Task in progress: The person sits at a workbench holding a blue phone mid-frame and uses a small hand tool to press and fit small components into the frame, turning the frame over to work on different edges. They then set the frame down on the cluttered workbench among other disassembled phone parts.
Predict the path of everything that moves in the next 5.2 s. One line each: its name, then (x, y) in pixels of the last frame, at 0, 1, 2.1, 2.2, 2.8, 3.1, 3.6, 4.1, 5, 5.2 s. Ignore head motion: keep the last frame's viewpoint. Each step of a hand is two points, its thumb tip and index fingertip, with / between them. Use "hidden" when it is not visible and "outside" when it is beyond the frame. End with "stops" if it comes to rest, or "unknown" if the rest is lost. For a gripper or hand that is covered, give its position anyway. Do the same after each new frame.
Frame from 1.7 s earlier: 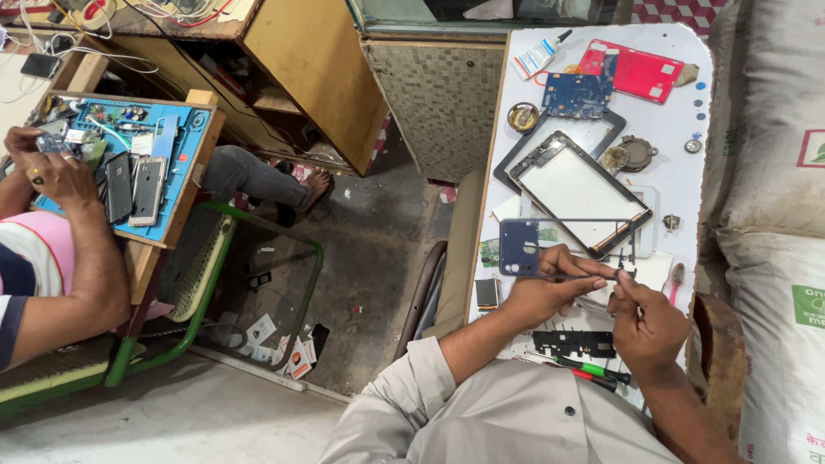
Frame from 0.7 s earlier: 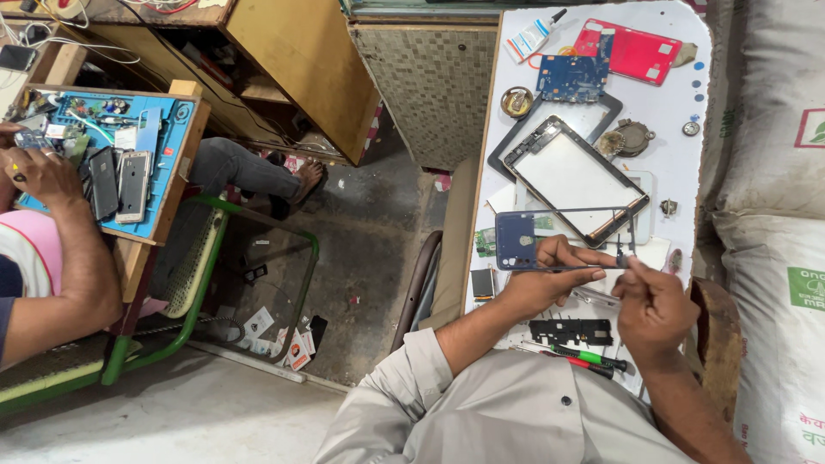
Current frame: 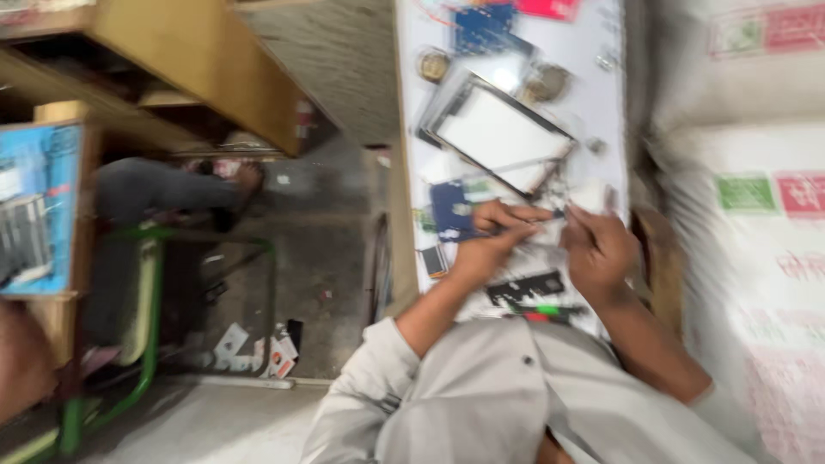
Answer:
blue phone mid-frame: (499, 201) (479, 203) stops
small metal scraper blade: hidden (540, 216) (555, 214) (556, 215) (557, 215) (555, 215) (539, 219) stops
left hand: (534, 224)/(523, 227) (519, 232)/(495, 233) stops
right hand: (571, 221)/(572, 212) (552, 233)/(552, 221) (562, 228)/(563, 216) (562, 229)/(563, 218) (568, 226)/(567, 217) (564, 226)/(561, 216) (553, 231)/(552, 220) (558, 230)/(557, 219) stops

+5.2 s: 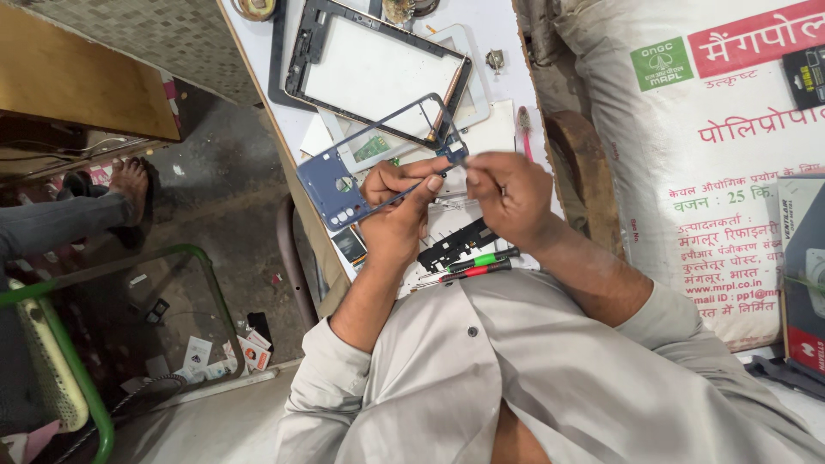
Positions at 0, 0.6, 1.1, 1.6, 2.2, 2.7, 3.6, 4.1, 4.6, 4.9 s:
blue phone mid-frame: (382, 161) (384, 158) (386, 160) (382, 159) (379, 162) (383, 166) (400, 146) (416, 157) (406, 145) (407, 144)
small metal scraper blade: (460, 161) (457, 165) (460, 160) (471, 155) (470, 157) (460, 162) (468, 154) (484, 138) (488, 141) (487, 147)
left hand: (435, 178)/(410, 191) (439, 178)/(413, 192) (440, 181)/(414, 192) (432, 180)/(406, 193) (435, 182)/(413, 189) (440, 182)/(419, 192) (408, 177)/(439, 173) (420, 187)/(461, 154) (426, 185)/(451, 153) (426, 186)/(454, 157)
right hand: (472, 168)/(478, 156) (473, 172)/(475, 160) (477, 171)/(479, 157) (473, 172)/(477, 162) (484, 171)/(486, 159) (476, 170)/(478, 161) (476, 170)/(479, 162) (491, 156)/(494, 144) (488, 164)/(492, 152) (487, 165)/(489, 153)

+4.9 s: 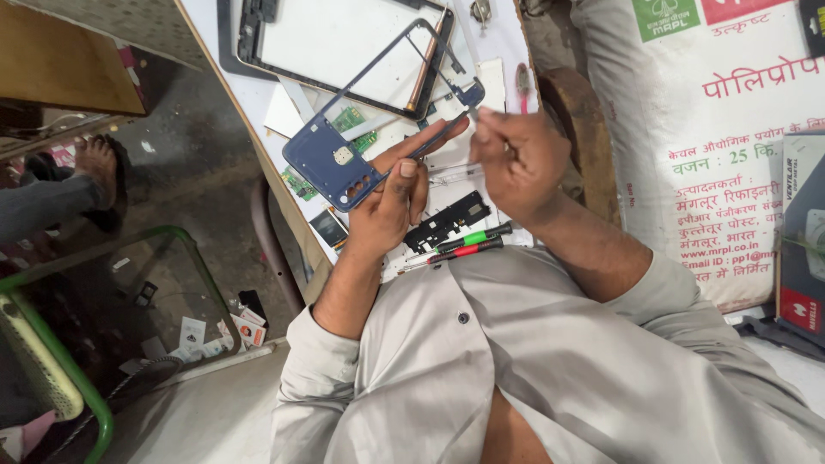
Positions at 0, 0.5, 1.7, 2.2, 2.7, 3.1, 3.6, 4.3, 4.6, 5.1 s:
small metal scraper blade: (473, 115) (471, 114) (489, 111) (488, 110) (473, 117) (471, 116) (476, 113) (479, 108) (452, 127) (450, 120)
left hand: (408, 161)/(437, 127) (411, 159)/(440, 127) (411, 157)/(442, 121) (412, 157)/(439, 125) (411, 158)/(438, 125) (413, 158)/(440, 132) (417, 159)/(442, 128) (417, 154)/(446, 125) (414, 149)/(443, 121) (406, 143)/(435, 115)
right hand: (474, 135)/(475, 121) (477, 135)/(482, 121) (496, 127)/(501, 116) (497, 129)/(503, 114) (482, 135)/(485, 123) (485, 132)/(490, 118) (479, 135)/(483, 122) (478, 131)/(480, 121) (465, 137)/(468, 128) (464, 133)/(468, 123)

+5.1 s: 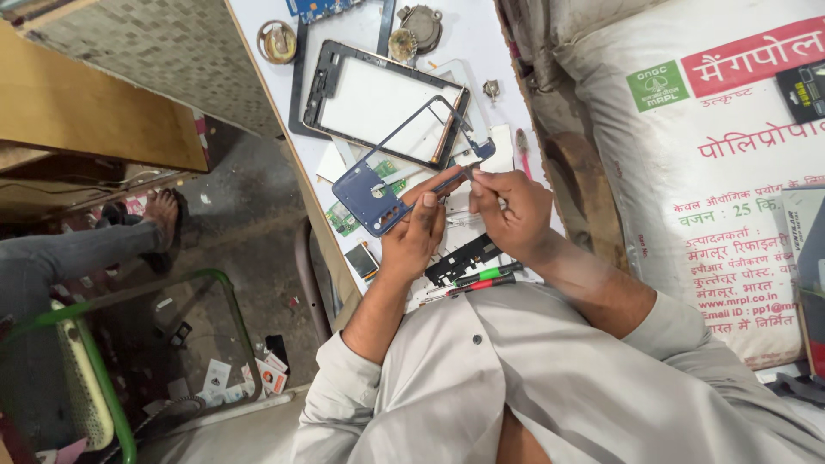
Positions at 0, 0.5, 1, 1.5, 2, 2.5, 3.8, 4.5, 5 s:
blue phone mid-frame: (414, 165) (409, 166) (409, 165) (414, 165) (410, 165) (417, 168) (443, 147) (431, 150) (411, 161)
left hand: (431, 190)/(457, 169) (424, 192)/(449, 171) (428, 192)/(454, 171) (433, 196)/(457, 171) (420, 191)/(451, 167) (431, 200)/(460, 173) (452, 174)/(478, 156) (436, 174)/(471, 153) (416, 179)/(447, 160)
right hand: (481, 183)/(485, 175) (484, 178)/(484, 169) (481, 179)/(480, 171) (482, 181)/(483, 172) (487, 184)/(496, 166) (473, 186)/(476, 183) (491, 168)/(501, 174) (500, 155)/(509, 163) (575, 146)/(581, 142)

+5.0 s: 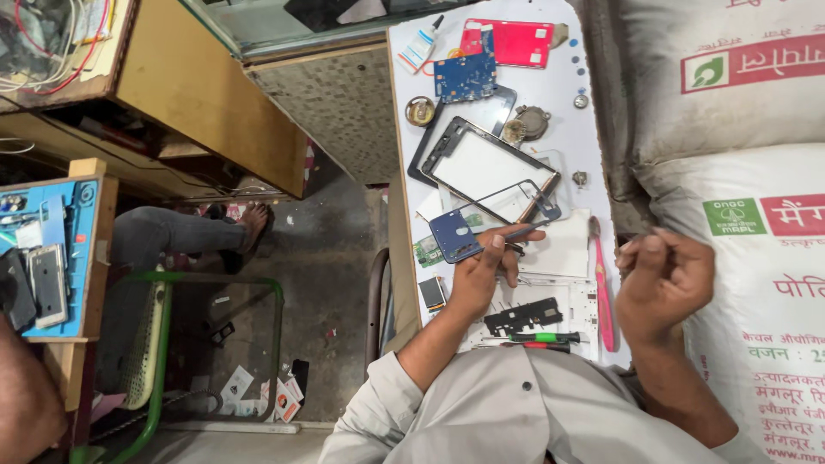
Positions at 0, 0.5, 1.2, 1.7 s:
blue phone mid-frame: (494, 222) (525, 232) (498, 244) (494, 238)
left hand: (495, 237)/(525, 230) (535, 250)/(552, 247) (511, 263)/(527, 260) (506, 259)/(524, 259)
right hand: (648, 242)/(653, 241) (637, 250)/(636, 250) (639, 244)/(638, 243) (613, 220)/(612, 222)

